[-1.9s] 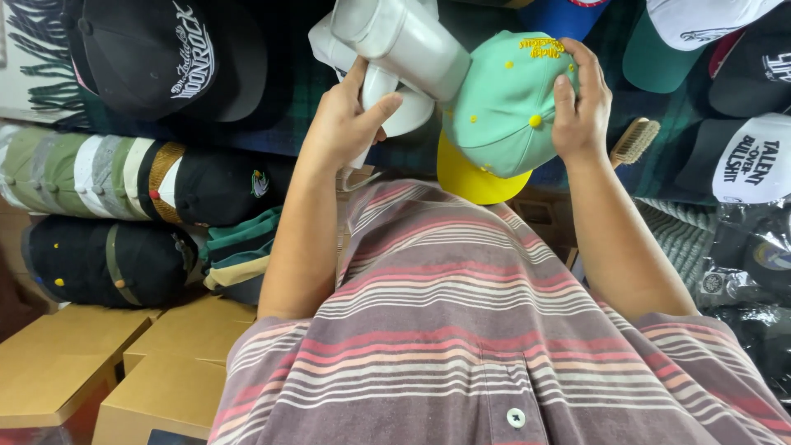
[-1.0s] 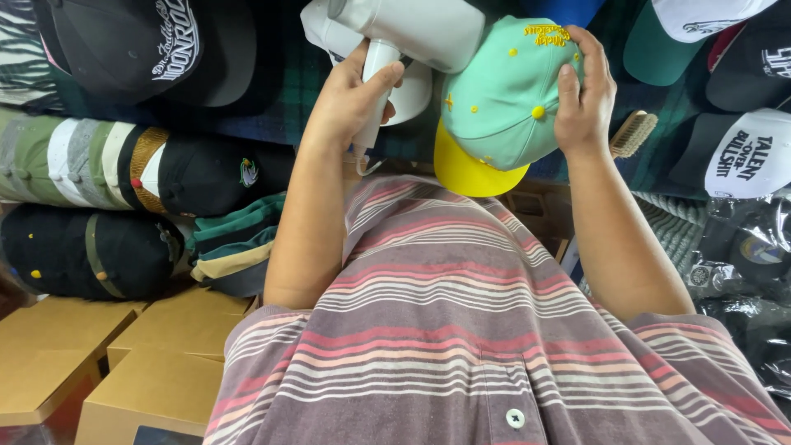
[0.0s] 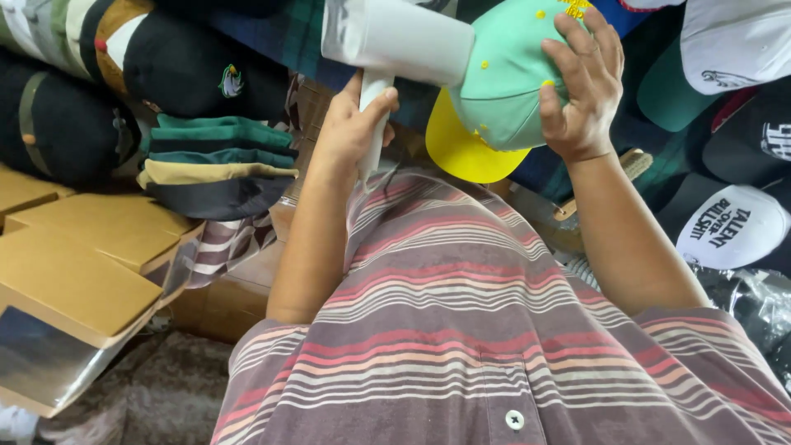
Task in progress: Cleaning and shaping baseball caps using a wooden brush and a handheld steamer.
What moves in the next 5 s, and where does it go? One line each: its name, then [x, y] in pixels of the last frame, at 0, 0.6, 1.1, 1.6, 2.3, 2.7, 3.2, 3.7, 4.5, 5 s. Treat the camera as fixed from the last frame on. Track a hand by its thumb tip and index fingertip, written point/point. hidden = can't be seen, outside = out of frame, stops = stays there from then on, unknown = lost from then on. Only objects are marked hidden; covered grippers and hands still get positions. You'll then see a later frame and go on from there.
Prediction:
white handheld steamer: [395, 43] [396, 109] [400, 128] [411, 138] [412, 152] [522, 185] [559, 171] [568, 162] [498, 198] [480, 200]
mint green cap with yellow brim: [509, 87] [503, 98] [502, 103] [505, 97] [500, 105] [508, 100] [519, 93] [519, 93] [519, 99] [523, 104]
left hand: [394, 87]/[391, 74] [406, 153]/[402, 139] [419, 170]/[409, 156] [429, 178]/[396, 155] [434, 194]/[407, 175] [494, 215]/[498, 180] [527, 207]/[548, 162] [560, 135]/[575, 117] [547, 65]/[566, 15] [549, 72]/[573, 21]
right hand: [550, 83]/[546, 44] [540, 77]/[544, 32] [543, 73]/[548, 27] [540, 70]/[543, 30] [540, 65]/[551, 33] unknown

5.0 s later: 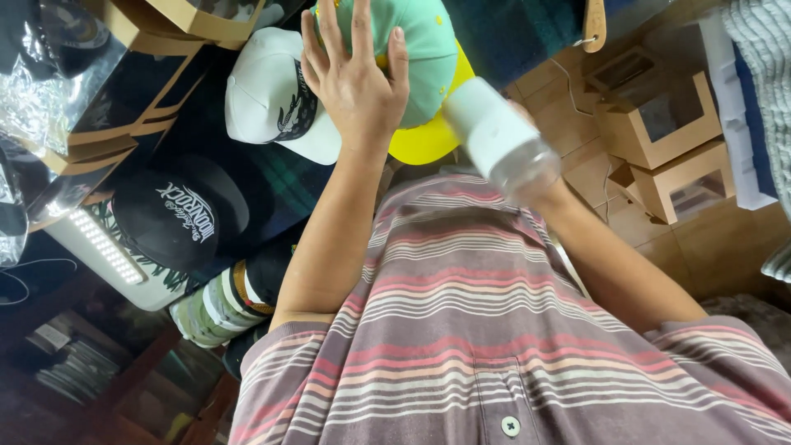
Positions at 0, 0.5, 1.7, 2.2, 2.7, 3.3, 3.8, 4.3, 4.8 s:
white handheld steamer: [499, 138] [474, 171] [507, 138] [517, 125] [419, 187] [517, 130] [536, 99] [467, 185] [500, 161]
mint green cap with yellow brim: [415, 67] [423, 71] [404, 67] [393, 67] [397, 68] [404, 76] stops
left hand: [395, 32]/outside [394, 36]/outside [364, 29]/outside [325, 65]/[308, 35] [358, 119]/[396, 116] [360, 125]/[405, 115] [367, 126]/[408, 120] [370, 129]/[401, 118] [372, 130]/[406, 123]
right hand: [478, 185]/[484, 124] [492, 180]/[482, 133] [497, 171]/[492, 127] [495, 167]/[502, 103] [432, 207]/[416, 146] [495, 182]/[486, 114] [515, 148]/[520, 72] [486, 209]/[474, 147] [517, 216]/[499, 132]

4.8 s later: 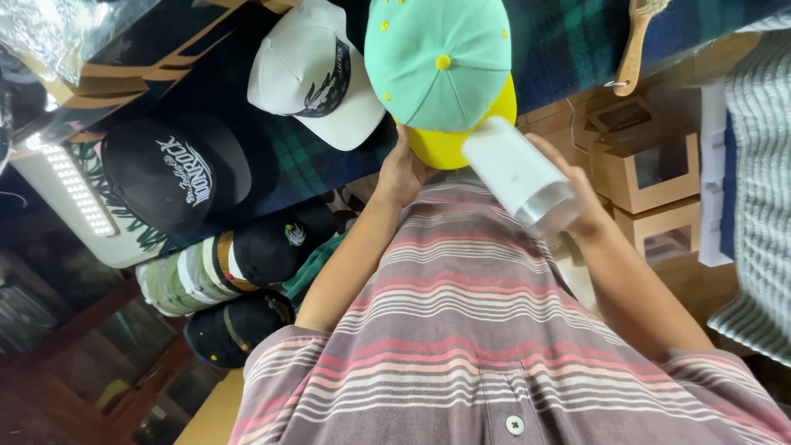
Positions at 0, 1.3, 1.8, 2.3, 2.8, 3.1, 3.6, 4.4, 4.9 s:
white handheld steamer: [519, 176] [362, 64] outside outside outside outside outside outside outside
mint green cap with yellow brim: [440, 69] [459, 95] [449, 64] [449, 47] [444, 53] [432, 58] [429, 63] [435, 49] [437, 52]
left hand: [399, 120]/[431, 119] [413, 124]/[435, 115] [415, 125]/[435, 115] [420, 124]/[430, 108] [422, 126]/[421, 117] [434, 124]/[420, 111] [444, 122]/[402, 111] [375, 1]/outside outside
right hand: [525, 232]/[523, 147] [351, 134]/[308, 102] [417, 31]/outside outside outside outside [548, 43]/[548, 48] outside outside

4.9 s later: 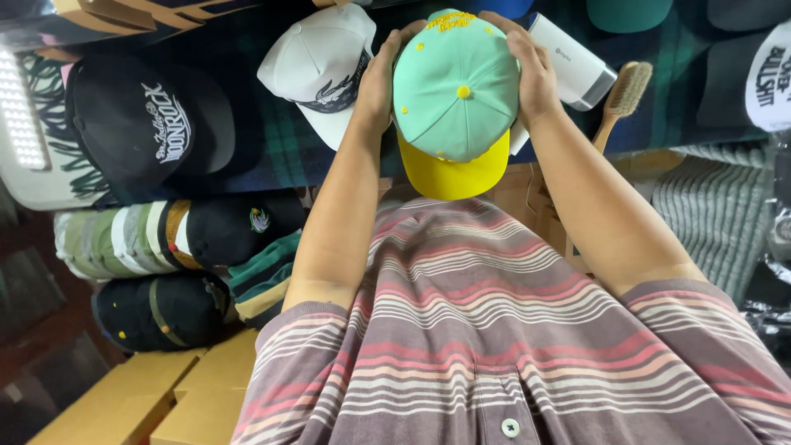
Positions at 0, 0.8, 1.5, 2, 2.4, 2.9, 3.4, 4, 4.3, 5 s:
mint green cap with yellow brim: [456, 101] [451, 102] [446, 99] [464, 112] [474, 113] [468, 114] [468, 114] [464, 114] [465, 118] [460, 121]
left hand: [394, 32]/[424, 23] [392, 127]/[405, 140] [375, 75]/[395, 62] [406, 71]/[407, 56] [462, 74]/[461, 40] [450, 48]/[436, 31] [408, 63]/[423, 47] [394, 132]/[402, 126] [416, 151]/[431, 156] [445, 196]/[446, 187]
right hand: [515, 37]/[486, 20] [507, 130]/[494, 125] [530, 73]/[514, 52] [533, 75]/[520, 59] [481, 73]/[475, 32] [485, 48]/[469, 22] [507, 37]/[484, 17] [529, 118]/[521, 100] [517, 143]/[499, 137] [554, 148]/[564, 139]

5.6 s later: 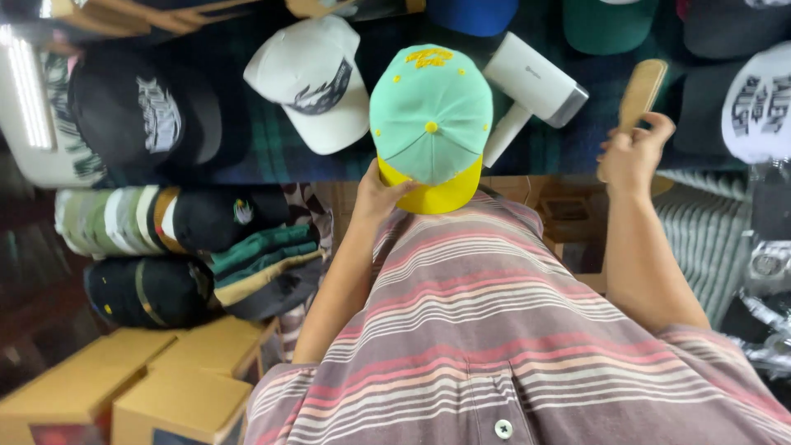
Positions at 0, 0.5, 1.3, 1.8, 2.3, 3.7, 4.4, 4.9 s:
wooden brush: [633, 114] [468, 23] [505, 84] [450, 21] [486, 210] [485, 204] [414, 139] [381, 60]
left hand: [416, 181]/[392, 152] [420, 177]/[382, 154] [423, 176]/[383, 159] [418, 184]/[391, 166] [420, 179]/[411, 181] [339, 181]/[385, 172] [404, 193]/[403, 175] [399, 191]/[396, 182]
right hand: [625, 138]/[642, 118] [498, 49]/[469, 29] [524, 104]/[512, 72] [480, 42]/[472, 16] [489, 237]/[494, 213] [502, 224]/[499, 221] [471, 125]/[438, 120] [433, 50]/[404, 44]

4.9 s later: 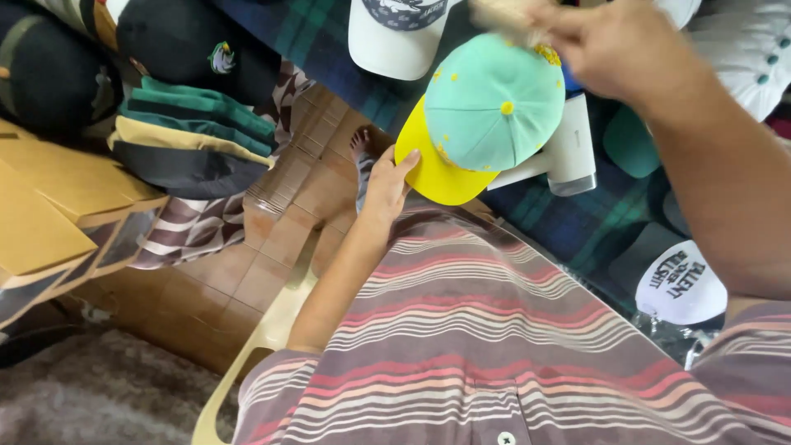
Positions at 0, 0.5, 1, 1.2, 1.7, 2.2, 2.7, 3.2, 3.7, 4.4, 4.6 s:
white handheld steamer: [569, 146] [569, 146] [569, 146] [569, 146] [569, 146] [569, 146] [569, 146] [569, 146] [569, 146] [620, 164] [630, 154]
mint green cap with yellow brim: [484, 116] [488, 124] [488, 105] [490, 111] [486, 119] [476, 114] [472, 107] [475, 112] [468, 109] [483, 118] [483, 118]
wooden brush: [509, 17] [401, 76] [548, 26] [590, 51] [589, 120] [534, 172] [571, 82] [575, 221] [568, 220] [561, 205] [558, 198]
left hand: [419, 150]/[414, 142] [417, 141]/[416, 132] [407, 133]/[410, 128] [409, 124]/[410, 122] [423, 102]/[425, 104] [429, 134]/[425, 131] [435, 169]/[427, 152] [450, 174]/[432, 163] [412, 131]/[402, 122] [424, 138]/[424, 88] [423, 142]/[429, 77]
right hand: [554, 48]/[534, 22] [437, 74]/[407, 82] [577, 30]/[570, 27] [618, 76]/[617, 59] [586, 155]/[596, 132] [531, 203]/[538, 181] [571, 129]/[581, 102] [560, 233]/[554, 235] [554, 216]/[544, 229] [562, 195]/[585, 196] [573, 209]/[615, 194]

